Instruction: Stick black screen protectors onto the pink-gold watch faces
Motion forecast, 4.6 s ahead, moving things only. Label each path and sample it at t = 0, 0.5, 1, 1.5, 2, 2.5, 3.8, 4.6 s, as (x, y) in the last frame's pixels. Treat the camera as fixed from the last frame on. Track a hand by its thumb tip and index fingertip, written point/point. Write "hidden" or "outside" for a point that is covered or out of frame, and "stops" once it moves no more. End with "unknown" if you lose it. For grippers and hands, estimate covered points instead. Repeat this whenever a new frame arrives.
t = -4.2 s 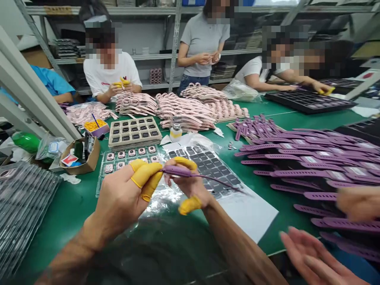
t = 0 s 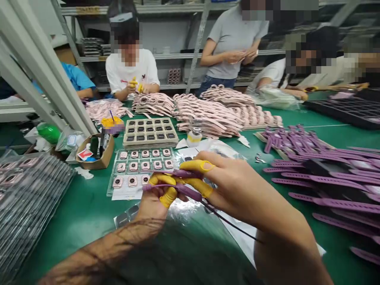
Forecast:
purple smartwatch with strap: (189, 192) (181, 185) (181, 186) (181, 187) (180, 183) (180, 180) (177, 181) (176, 185)
purple smartwatch with strap: (188, 173) (182, 173) (182, 174) (184, 175) (183, 173) (181, 170) (181, 162) (185, 170)
left hand: (185, 187)/(174, 185) (173, 178)/(171, 181) (171, 178)/(168, 178) (171, 178)/(169, 178) (172, 176)/(169, 178) (171, 174)/(168, 177) (174, 175)/(167, 177) (173, 175)/(162, 179)
right hand: (194, 178)/(179, 174) (191, 182)/(172, 170) (192, 182)/(170, 170) (192, 180)/(177, 170) (190, 179)/(176, 171) (188, 179)/(175, 171) (163, 170)/(168, 161) (164, 176)/(173, 165)

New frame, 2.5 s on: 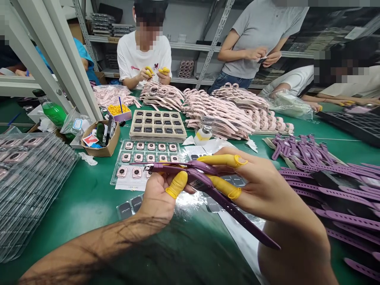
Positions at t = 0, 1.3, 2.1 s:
purple smartwatch with strap: (202, 166) (198, 158) (205, 168)
right hand: (208, 177)/(196, 167) (180, 165)/(183, 155) (183, 171)/(189, 161)

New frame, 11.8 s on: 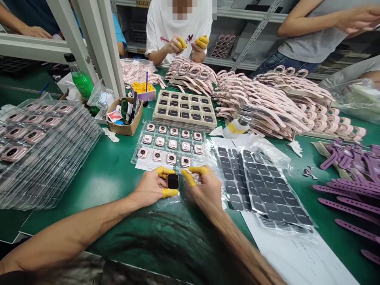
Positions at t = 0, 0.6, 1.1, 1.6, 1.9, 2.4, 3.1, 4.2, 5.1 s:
pink-gold watch face: (173, 181) (180, 217) (182, 221) (164, 169) (163, 170) (174, 183) (174, 185) (174, 185) (173, 181)
small white wiping cloth: (191, 174) (199, 165) (199, 165) (199, 165) (199, 165) (199, 165) (199, 165) (199, 165) (193, 170)
black screen protector: hidden hidden (169, 184) (169, 187) (168, 189) (180, 183) (176, 185) (175, 185) (173, 181)
left hand: (178, 197)/(176, 178) (176, 224)/(188, 218) (180, 227)/(189, 219) (175, 181)/(161, 162) (176, 182)/(162, 163) (178, 195)/(176, 176) stops
right hand: (181, 177)/(182, 177) (174, 184)/(174, 173) (172, 181)/(172, 179) (177, 184)/(171, 188) (180, 191)/(176, 196) (183, 178)/(185, 177) (176, 180)/(181, 182) (174, 183)/(179, 181) (186, 174)/(185, 176)

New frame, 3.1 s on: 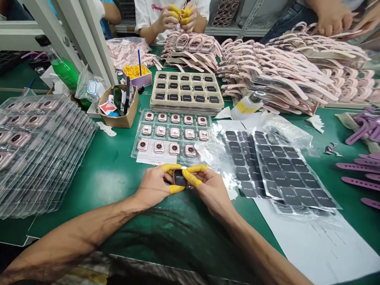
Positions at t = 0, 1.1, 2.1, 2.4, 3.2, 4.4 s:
pink-gold watch face: (179, 177) (179, 177) (177, 173) (177, 173) (214, 149) (220, 152)
pink-gold watch face: (190, 150) (190, 150) (190, 150) (190, 150) (190, 150) (183, 176)
small white wiping cloth: (205, 152) (205, 152) (198, 160) (200, 162) (199, 175) hidden
black screen protector: (180, 177) (180, 177) (177, 173) (177, 173) (214, 149) (220, 152)
left hand: (183, 188)/(182, 170) (183, 189)/(182, 170) (183, 187)/(179, 169) (186, 188)/(179, 168) (190, 205)/(195, 188) (198, 179)/(185, 174)
right hand: (181, 173)/(186, 173) (178, 176)/(184, 173) (191, 165)/(190, 167) (194, 167)/(194, 170) (211, 150)/(209, 146) unknown

